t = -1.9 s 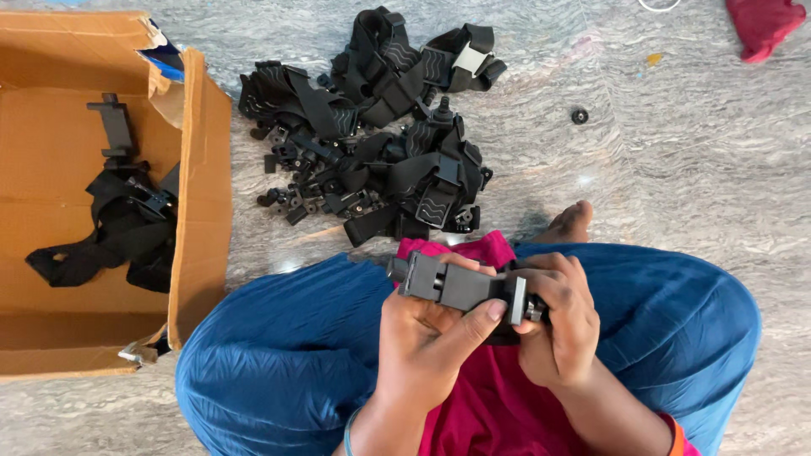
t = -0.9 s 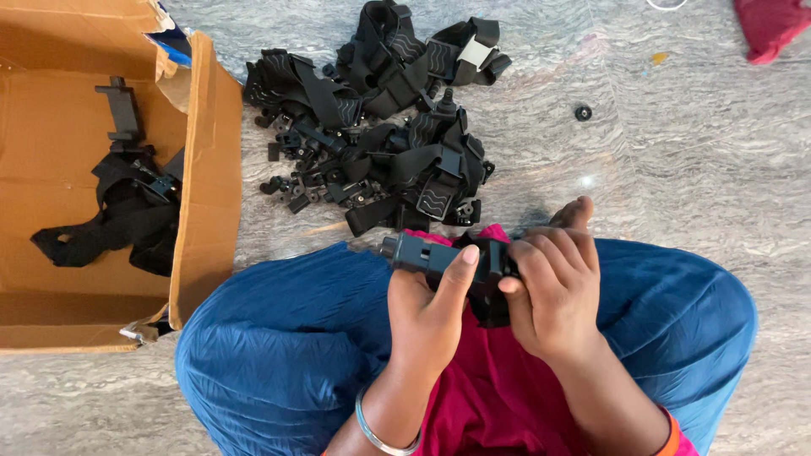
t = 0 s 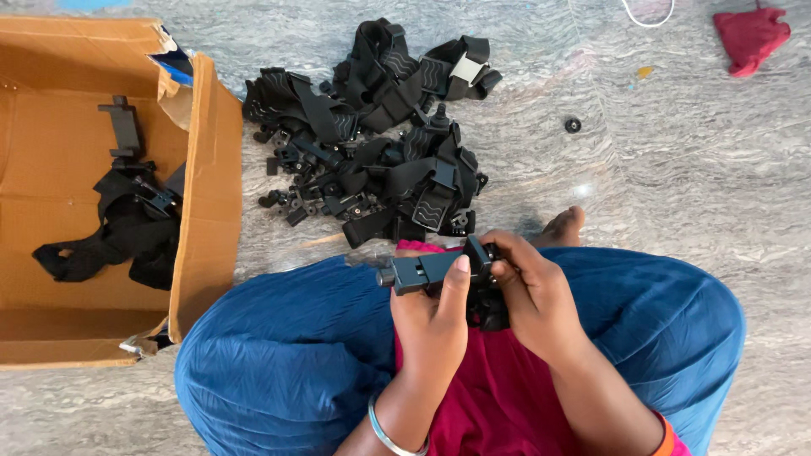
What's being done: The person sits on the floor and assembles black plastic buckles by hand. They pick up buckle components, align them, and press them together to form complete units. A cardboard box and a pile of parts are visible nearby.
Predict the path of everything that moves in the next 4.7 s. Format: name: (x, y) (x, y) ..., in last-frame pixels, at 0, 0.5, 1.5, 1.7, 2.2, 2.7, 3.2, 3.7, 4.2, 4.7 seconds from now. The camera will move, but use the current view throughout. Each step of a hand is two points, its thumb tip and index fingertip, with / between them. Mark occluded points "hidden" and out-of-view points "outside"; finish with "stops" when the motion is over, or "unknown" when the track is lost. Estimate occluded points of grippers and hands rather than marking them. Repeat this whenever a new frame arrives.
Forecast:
black phone clamp with attached head strap: (466, 274) (458, 269) (450, 294) (461, 306) (446, 315) (470, 368) (457, 357) (454, 343) (459, 309) (461, 300)
left hand: (463, 263)/(447, 266) (447, 254)/(427, 225) (431, 265)/(435, 266) (445, 285)/(445, 284) (434, 285)/(436, 277) (493, 333)/(477, 341) (481, 334)/(460, 342) (462, 292)/(457, 318) (438, 273)/(441, 281) (441, 274)/(442, 286)
right hand: (493, 264)/(483, 245) (479, 294)/(501, 262) (460, 331)/(490, 291) (475, 328)/(501, 306) (468, 373)/(483, 332) (494, 435)/(491, 352) (493, 394)/(488, 365) (466, 401)/(467, 327) (444, 348)/(476, 272) (458, 326)/(470, 276)

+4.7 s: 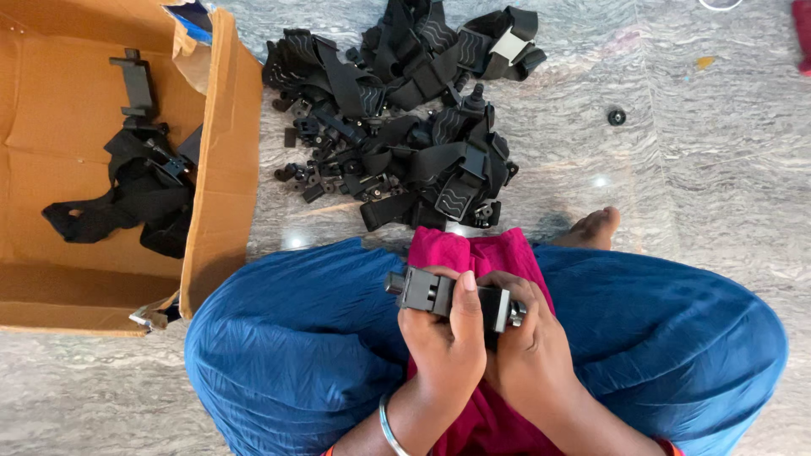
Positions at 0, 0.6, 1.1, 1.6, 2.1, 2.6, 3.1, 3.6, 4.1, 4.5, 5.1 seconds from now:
black phone clamp with attached head strap: (488, 307) (493, 307) (484, 306) (483, 305) (490, 308) (474, 300) (488, 289) (516, 297) (468, 317) (474, 309) (460, 302)
left hand: (470, 279)/(470, 291) (483, 286)/(471, 289) (457, 266)/(457, 273) (462, 267)/(461, 273) (465, 273)/(464, 279) (449, 268)/(448, 268) (485, 258)/(455, 237) (439, 284)/(441, 241) (412, 311)/(420, 316) (437, 290)/(432, 275) (350, 267)/(353, 272)
right hand: (480, 332)/(499, 282) (484, 340)/(502, 285) (492, 343)/(520, 297) (500, 332)/(518, 305) (511, 326)/(530, 302) (499, 309)/(510, 292) (497, 313)/(512, 298) (530, 304)/(551, 287) (490, 312)/(474, 297) (495, 300)/(471, 295) (464, 355)/(517, 317)

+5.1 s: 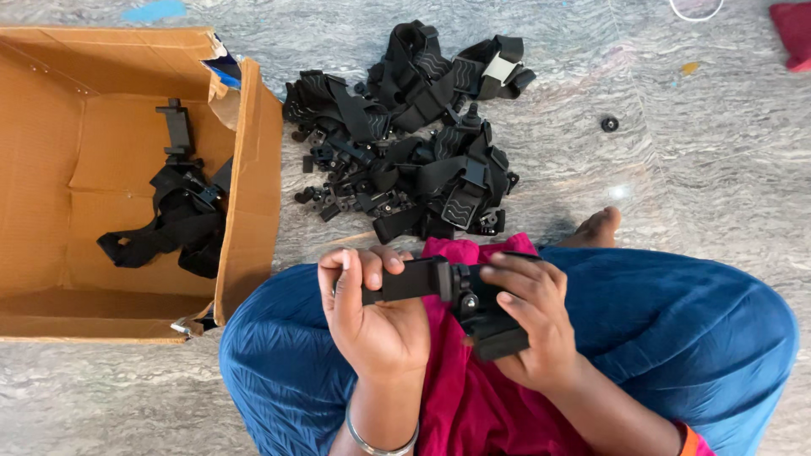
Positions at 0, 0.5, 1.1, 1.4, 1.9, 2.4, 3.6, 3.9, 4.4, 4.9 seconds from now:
black phone clamp with attached head strap: (450, 286) (478, 312) (458, 308) (458, 314) (469, 340) (444, 292) (462, 343) (455, 336) (457, 326) (485, 311)
left hand: (347, 261)/(350, 265) (381, 298)/(390, 292) (359, 268)/(381, 280) (361, 265)/(385, 277) (353, 262)/(381, 282) (331, 262)/(358, 272) (426, 259)/(415, 252) (445, 256)/(432, 254) (443, 265)/(432, 269) (479, 271)/(435, 224)
right hand: (461, 339)/(501, 294) (531, 311)/(535, 271) (539, 304)/(567, 257) (506, 319)/(490, 286) (507, 338)/(467, 308) (485, 308)/(492, 240) (482, 385)/(476, 325) (482, 401)/(469, 338) (465, 388)/(475, 338) (481, 333)/(484, 289)

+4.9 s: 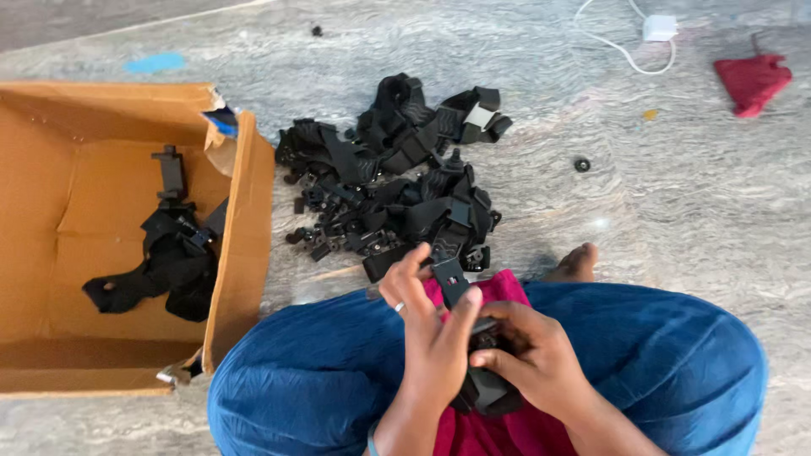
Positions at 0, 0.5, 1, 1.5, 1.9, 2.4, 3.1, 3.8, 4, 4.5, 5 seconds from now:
black phone clamp with attached head strap: (479, 334) (485, 321) (485, 318) (507, 312) (501, 310) (508, 310) (497, 279) (508, 312) (512, 318) (503, 301) (517, 310)
left hand: (473, 297)/(432, 253) (507, 348)/(477, 286) (478, 330)/(479, 287) (487, 354)/(505, 321) (498, 351)/(504, 321) (502, 338)/(507, 314) (497, 304)/(490, 267) (505, 332)/(503, 305) (495, 340)/(504, 315) (495, 324)/(498, 296) (502, 334)/(515, 323)
right hand: (476, 357)/(478, 315) (499, 333)/(495, 309) (488, 338)/(480, 299) (510, 357)/(521, 325) (505, 360)/(518, 328) (522, 342)/(524, 320) (506, 312)/(505, 261) (522, 321)/(519, 300) (533, 334)/(528, 311) (519, 323)/(515, 285) (524, 351)/(530, 322)

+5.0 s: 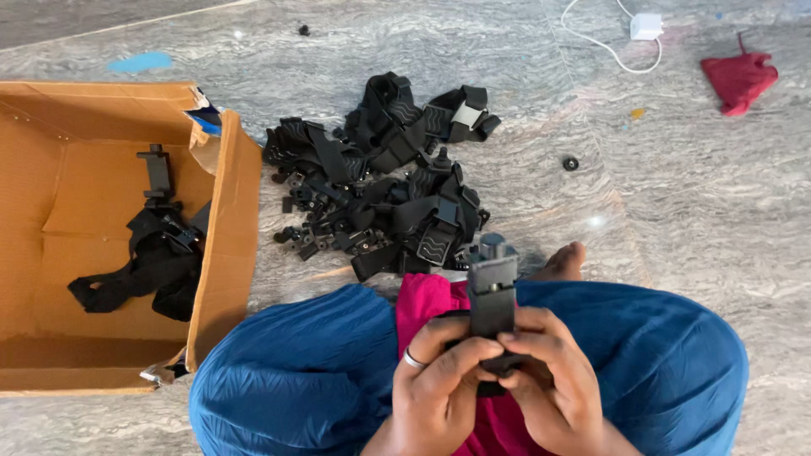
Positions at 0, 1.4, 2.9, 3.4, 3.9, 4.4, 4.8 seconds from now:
black phone clamp with attached head strap: (494, 329) (465, 320) (506, 334) (484, 327) (468, 309) (480, 307) (477, 338)
left hand: (480, 354)/(491, 344) (475, 334)/(455, 305) (496, 359)/(507, 313) (479, 338)/(487, 301) (468, 320)/(471, 288) (477, 331)/(452, 279) (471, 315)/(478, 298)
right hand: (502, 371)/(508, 341) (502, 358)/(523, 302) (515, 360)/(521, 321) (499, 333)/(497, 298) (476, 320)/(481, 279) (465, 335)/(484, 291) (540, 321)/(506, 296)

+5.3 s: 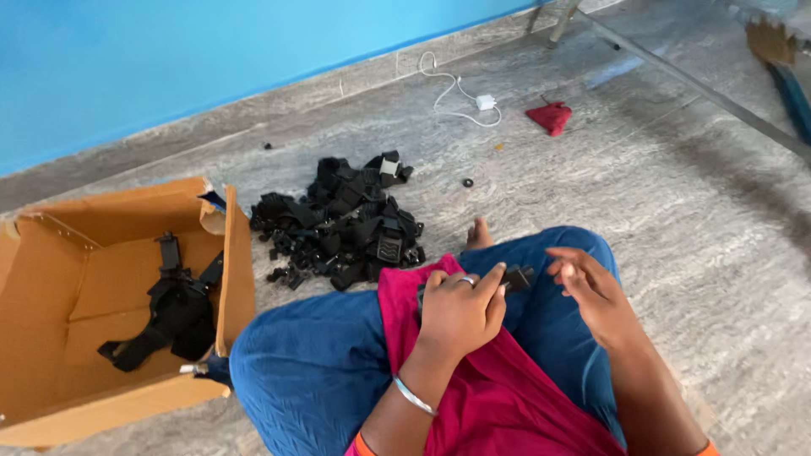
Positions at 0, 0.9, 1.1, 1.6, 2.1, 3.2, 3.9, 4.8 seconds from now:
black phone clamp with attached head strap: (488, 286) (483, 278) (450, 250) (411, 223) (399, 208) (402, 208) stops
left hand: (502, 292)/(503, 269) (486, 288)/(480, 260) (453, 251)/(442, 231) (420, 212)/(409, 180) (403, 209)/(399, 181) (408, 213)/(405, 180) stops
right hand: (562, 273)/(547, 260) (502, 253)/(515, 262) (476, 222)/(457, 201) (425, 189)/(423, 190) (430, 194)/(422, 188) (427, 185)/(424, 179) (422, 188)/(418, 189) (425, 188)/(423, 190)

